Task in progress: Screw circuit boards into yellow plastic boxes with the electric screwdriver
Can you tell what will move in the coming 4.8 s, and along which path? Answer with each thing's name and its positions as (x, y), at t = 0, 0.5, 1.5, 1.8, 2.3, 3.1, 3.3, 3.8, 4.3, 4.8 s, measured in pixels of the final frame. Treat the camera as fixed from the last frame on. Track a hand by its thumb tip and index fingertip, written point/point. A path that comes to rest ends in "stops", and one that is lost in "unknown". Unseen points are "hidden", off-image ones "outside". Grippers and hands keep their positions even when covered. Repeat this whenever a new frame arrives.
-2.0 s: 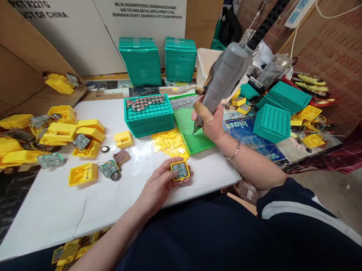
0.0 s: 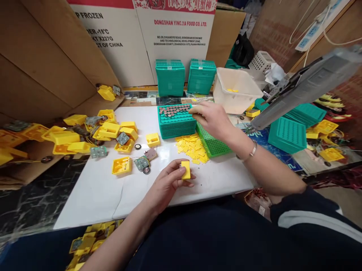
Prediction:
yellow box with circuit board: (186, 169) (174, 171) (175, 172) (174, 172) (171, 167) (169, 179) (175, 177) (180, 177) (184, 171) (188, 178)
left hand: (188, 168)/(189, 161) (178, 178)/(174, 163) (176, 166)/(176, 163) (174, 166)/(173, 163) (180, 172)/(172, 159) (170, 174)/(173, 169) (175, 173)/(177, 168) (181, 172)/(183, 167) (188, 173)/(187, 163) (191, 183)/(195, 173)
right hand: (194, 115)/(188, 116) (183, 112)/(180, 114) (184, 118)/(179, 119) (184, 108)/(183, 109) (175, 168)/(175, 169) (196, 162)/(196, 163) (195, 160)/(190, 160) (192, 175)/(189, 175) (190, 169)/(190, 166) (186, 178)/(186, 171)

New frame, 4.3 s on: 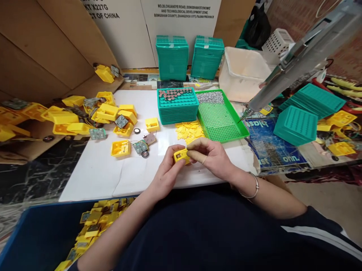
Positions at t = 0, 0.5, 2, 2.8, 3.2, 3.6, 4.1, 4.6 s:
grey electric screwdriver: (303, 60) (303, 60) (262, 68) (252, 75) (245, 79) (299, 75) (285, 59) (285, 59)
yellow box with circuit board: (182, 157) (185, 163) (193, 156) (192, 155) (193, 156) hidden hidden hidden
yellow plastic box: (121, 149) (121, 149) (121, 149) (121, 149) (121, 149) (121, 149) (120, 149) (155, 159)
circuit board with wired speaker: (141, 147) (141, 147) (141, 147) (141, 147) (141, 147) (141, 147) (140, 146) (168, 152)
small yellow battery cover: (186, 153) (185, 161) (193, 151) (191, 151) (191, 151) hidden hidden hidden
left hand: (185, 158)/(185, 149) (188, 168)/(192, 158) (195, 153)/(196, 148) (194, 153)/(196, 148) (198, 153)/(197, 148) unknown
right hand: (187, 154)/(188, 151) (183, 163)/(184, 157) (230, 89)/(230, 90) unknown

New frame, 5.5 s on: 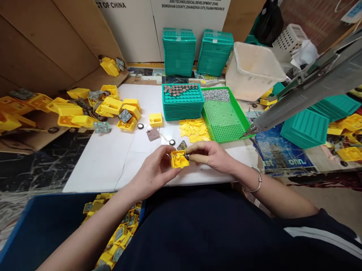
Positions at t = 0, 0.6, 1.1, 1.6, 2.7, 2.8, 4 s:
grey electric screwdriver: (317, 81) (317, 81) (317, 81) (317, 81) (317, 81) (317, 81) (316, 56)
yellow plastic box: (179, 159) (178, 155) (179, 160) (179, 153) (181, 157) (181, 158) (201, 155)
circuit board with wired speaker: (182, 147) (183, 146) (194, 150) (190, 165) (179, 158) (180, 158) (202, 154)
left hand: (180, 168)/(176, 155) (187, 161)/(179, 148) (184, 165)/(182, 149) (182, 154)/(183, 143) (178, 158)/(187, 145) (180, 159)/(187, 145) (201, 154)/(204, 146)
right hand: (188, 158)/(184, 154) (184, 158)/(185, 160) (192, 156)/(185, 142) (194, 168)/(187, 163) (186, 157)/(180, 156) (185, 156)/(180, 156) (255, 99)/(252, 91)

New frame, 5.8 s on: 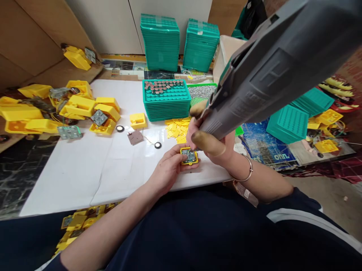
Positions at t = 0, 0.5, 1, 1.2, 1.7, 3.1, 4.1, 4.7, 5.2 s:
grey electric screwdriver: (271, 75) (280, 66) (308, 58) stops
yellow plastic box: (189, 157) (191, 154) (168, 156) (169, 160) (153, 162) (155, 160) (156, 159) (147, 170) (155, 163)
left hand: (189, 155)/(192, 148) (190, 154)/(193, 145) (173, 153)/(172, 150) (171, 158)/(175, 150) (156, 167)/(157, 152) (156, 156)/(155, 150) (162, 167)/(158, 150) (148, 163)/(153, 159) (156, 156)/(159, 151)
right hand: (189, 134)/(192, 136) (197, 134)/(192, 118) (226, 124)/(230, 114) (165, 97)/(159, 101) (157, 87)/(154, 91) (152, 91)/(150, 94) (152, 160)/(163, 148) (173, 127)/(174, 129) (169, 153)/(166, 149)

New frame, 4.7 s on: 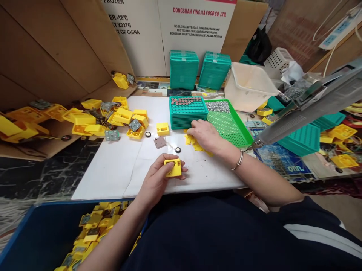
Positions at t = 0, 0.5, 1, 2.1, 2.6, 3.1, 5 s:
grey electric screwdriver: (317, 102) (317, 102) (317, 102) (317, 102) (276, 80) (269, 86) (292, 87)
yellow plastic box: (173, 168) (179, 163) (185, 161) (192, 163) (204, 162) (204, 161) hidden
small yellow battery cover: hidden (192, 152) (192, 156) (192, 158) (203, 157) (203, 156) hidden
left hand: (174, 162)/(177, 160) (181, 157)/(183, 153) (186, 156)/(187, 153) (198, 159)/(198, 157) (212, 158)/(209, 156) (209, 155)/(208, 154) (146, 183)/(151, 182)
right hand: (191, 135)/(191, 136) (192, 154)/(189, 152) (196, 158)/(190, 157) (300, 131)/(343, 104) (244, 101)/(241, 97) (238, 104)/(238, 100) (243, 132)/(251, 109)

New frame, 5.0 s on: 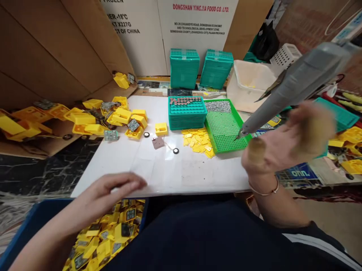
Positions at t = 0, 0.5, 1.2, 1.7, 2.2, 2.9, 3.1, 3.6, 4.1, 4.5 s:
yellow plastic box: (161, 129) (161, 130) (173, 171) (185, 165) (184, 162) (181, 163) (182, 160) (185, 164) (184, 161) (186, 160)
circuit board with wired speaker: (158, 142) (156, 144) (174, 151) (186, 155) (189, 150) (192, 153) (188, 165) (188, 174) (185, 166) (185, 161)
left hand: (140, 184)/(146, 184) (163, 131)/(162, 127) (170, 181)/(170, 166) (187, 175)/(184, 160) (192, 169)/(187, 155) (189, 161)/(184, 154) (186, 159)/(184, 152) (189, 165)/(189, 156) (183, 164)/(190, 153) (186, 163)/(190, 152)
right hand: (240, 135)/(248, 111) (176, 151)/(179, 152) (194, 164)/(194, 162) (192, 167)/(189, 164) (190, 167)/(190, 169) (194, 157)/(194, 146) (196, 169)/(194, 167) (196, 178)/(188, 177) (189, 165)/(185, 164) (186, 159)/(185, 161)

